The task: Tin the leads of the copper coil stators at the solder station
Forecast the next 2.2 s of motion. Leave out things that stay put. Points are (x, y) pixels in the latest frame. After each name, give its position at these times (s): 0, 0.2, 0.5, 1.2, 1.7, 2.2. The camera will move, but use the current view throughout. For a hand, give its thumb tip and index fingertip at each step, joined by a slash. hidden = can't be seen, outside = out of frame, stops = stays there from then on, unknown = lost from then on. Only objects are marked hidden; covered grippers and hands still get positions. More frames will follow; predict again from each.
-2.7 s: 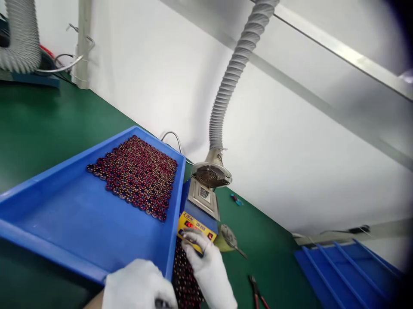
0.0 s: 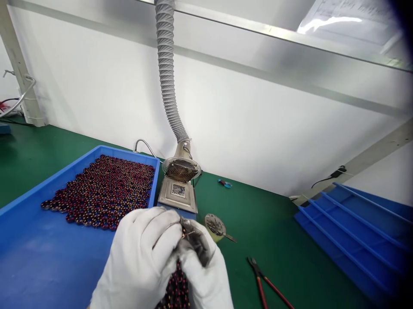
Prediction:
copper coil stator: (183, 233) (181, 235) (181, 238) (176, 242) (185, 237) (177, 251)
left hand: (172, 236)/(180, 227) (169, 234)/(181, 228) (171, 238)/(185, 237) (158, 222)/(164, 220) (159, 232)/(169, 219) (163, 235)/(170, 243)
right hand: (179, 240)/(182, 223) (178, 241)/(184, 226) (181, 235)/(183, 221) (185, 246)/(180, 227) (196, 239)/(189, 227) (186, 248)/(180, 228)

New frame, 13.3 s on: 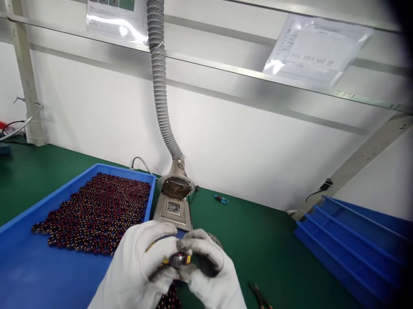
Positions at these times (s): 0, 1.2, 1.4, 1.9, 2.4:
copper coil stator: (179, 257) (174, 250) (169, 254) (168, 256) (167, 258)
left hand: (170, 260)/(179, 244) (166, 272)/(170, 233) (170, 261)/(174, 244) (159, 262)/(167, 257) (154, 256)/(164, 261)
right hand: (177, 260)/(180, 251) (184, 252)/(175, 230) (182, 254)/(173, 231) (172, 257)/(166, 237) (173, 251)/(165, 241)

